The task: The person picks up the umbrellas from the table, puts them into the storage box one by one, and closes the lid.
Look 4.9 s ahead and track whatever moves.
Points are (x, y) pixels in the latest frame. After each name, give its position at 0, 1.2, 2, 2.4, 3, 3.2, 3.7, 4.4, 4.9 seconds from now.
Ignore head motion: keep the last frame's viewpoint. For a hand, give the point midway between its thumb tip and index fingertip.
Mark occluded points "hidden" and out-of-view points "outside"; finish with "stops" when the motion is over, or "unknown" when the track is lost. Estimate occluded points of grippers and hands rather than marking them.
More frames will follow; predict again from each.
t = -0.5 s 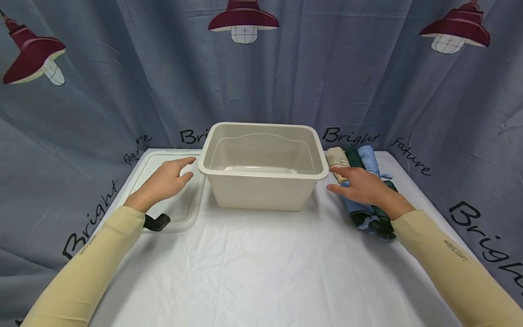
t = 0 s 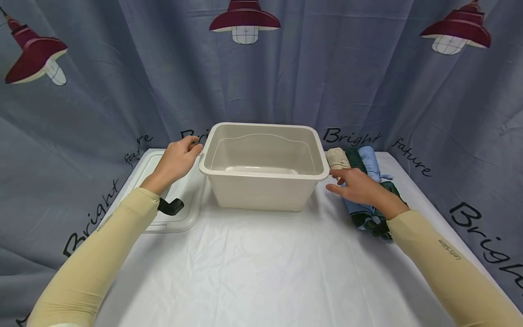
left hand: (207, 141) (217, 145) (215, 150) (216, 145) stops
right hand: (332, 181) (340, 183) (353, 184) (356, 184) (357, 186) (356, 187) (354, 187) (348, 188) (349, 189)

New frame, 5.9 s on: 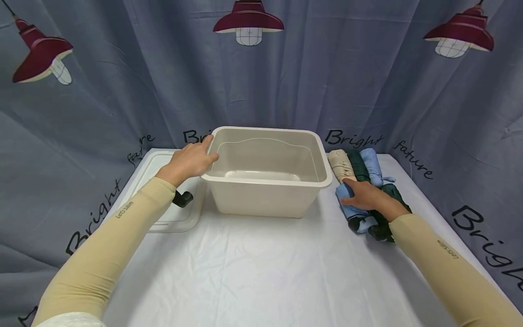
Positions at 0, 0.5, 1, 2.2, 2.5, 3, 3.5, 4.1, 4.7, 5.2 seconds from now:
light blue folded umbrella: (355, 207) (354, 207) (355, 207) (350, 197) (349, 187) (353, 172) (354, 159) (346, 151) (330, 144) (311, 142)
right hand: (350, 191) (350, 191) (350, 191) (344, 178) (343, 167) (349, 151) (350, 137) (341, 129) (325, 121) (306, 119)

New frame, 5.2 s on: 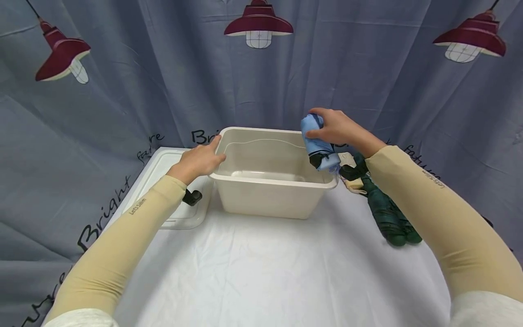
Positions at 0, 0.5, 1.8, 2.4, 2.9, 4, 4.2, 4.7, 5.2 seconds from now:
light blue folded umbrella: (319, 144) (295, 145) (255, 166) (249, 173) (244, 175) (238, 173) stops
right hand: (314, 121) (291, 125) (250, 159) (249, 168) (246, 171) (240, 172) (239, 169) (242, 165) (251, 160)

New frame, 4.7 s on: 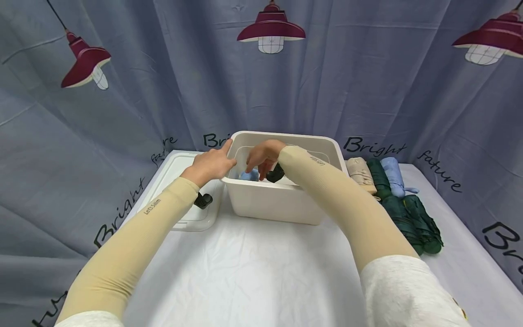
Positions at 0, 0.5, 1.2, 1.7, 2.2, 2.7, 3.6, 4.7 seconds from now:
right hand: (253, 168) (262, 163) (292, 157) (313, 150) (333, 149) (351, 150) (368, 162) (385, 183)

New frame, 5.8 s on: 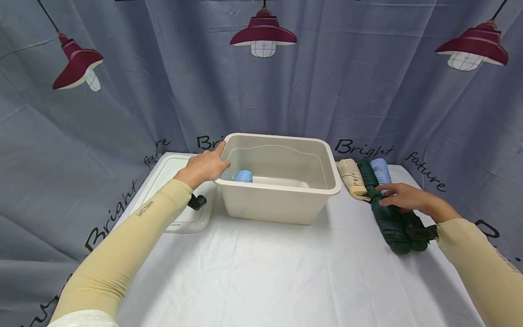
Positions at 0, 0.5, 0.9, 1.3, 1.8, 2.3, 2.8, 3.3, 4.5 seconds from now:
dark green folded umbrella with yellow tag: (391, 225) (391, 225) (388, 224) (387, 224) (385, 224) (383, 223) (379, 223) (378, 223) (372, 204)
right hand: (384, 196) (388, 201) (387, 202) (388, 202) (387, 203) (385, 202) (378, 203) (375, 202) (372, 183)

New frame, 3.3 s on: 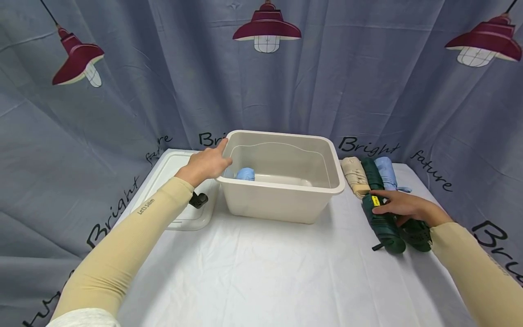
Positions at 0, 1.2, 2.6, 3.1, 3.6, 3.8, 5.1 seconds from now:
dark green folded umbrella with yellow tag: (382, 223) (377, 204) (353, 151) (326, 145) (302, 152) (295, 153) (269, 172)
right hand: (379, 202) (377, 182) (356, 126) (329, 123) (303, 132) (297, 135) (269, 168)

